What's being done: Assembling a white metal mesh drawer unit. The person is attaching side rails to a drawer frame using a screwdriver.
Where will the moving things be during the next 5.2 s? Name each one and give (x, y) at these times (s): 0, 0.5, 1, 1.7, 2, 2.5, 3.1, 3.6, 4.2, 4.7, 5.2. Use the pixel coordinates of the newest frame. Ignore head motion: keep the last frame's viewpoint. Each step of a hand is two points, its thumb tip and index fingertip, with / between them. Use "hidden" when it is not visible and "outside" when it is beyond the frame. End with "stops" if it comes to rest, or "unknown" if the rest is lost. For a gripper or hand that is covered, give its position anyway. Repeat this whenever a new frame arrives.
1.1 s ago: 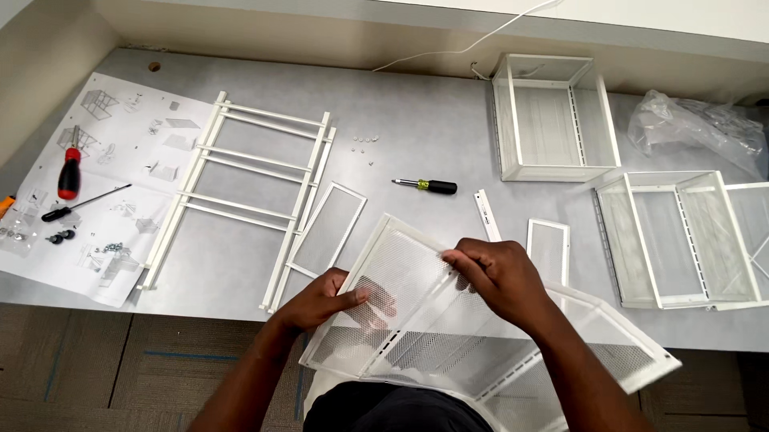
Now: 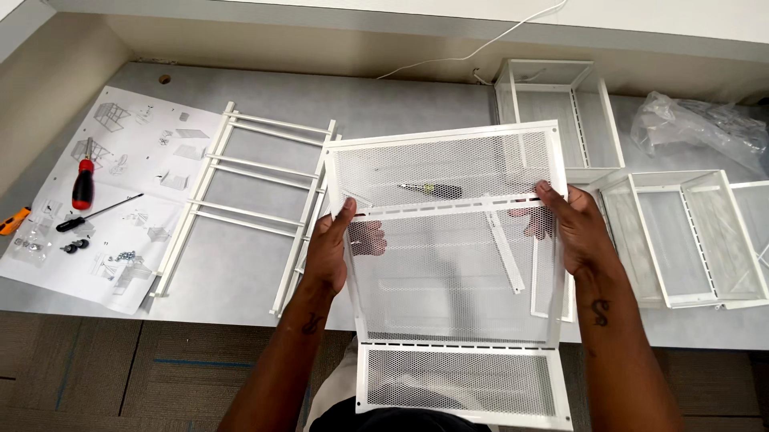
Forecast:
left hand: (350, 203)/(349, 218) (367, 297)/(347, 318) (331, 299)/(359, 293) (380, 300)/(365, 275) (367, 271)/(370, 252) (388, 295)/(400, 296) (413, 286)/(441, 276) (353, 206)/(339, 164) (355, 199)/(356, 180) (340, 280)/(324, 261) (332, 287)/(315, 268)
right hand: (539, 185)/(549, 198) (551, 243)/(538, 253) (529, 293)/(522, 313) (494, 278)/(498, 288) (478, 288)/(454, 288) (532, 292)/(595, 267) (502, 334)/(493, 314) (573, 277)/(572, 282) (492, 219)/(495, 209) (472, 207)/(462, 199) (451, 212)/(458, 206)

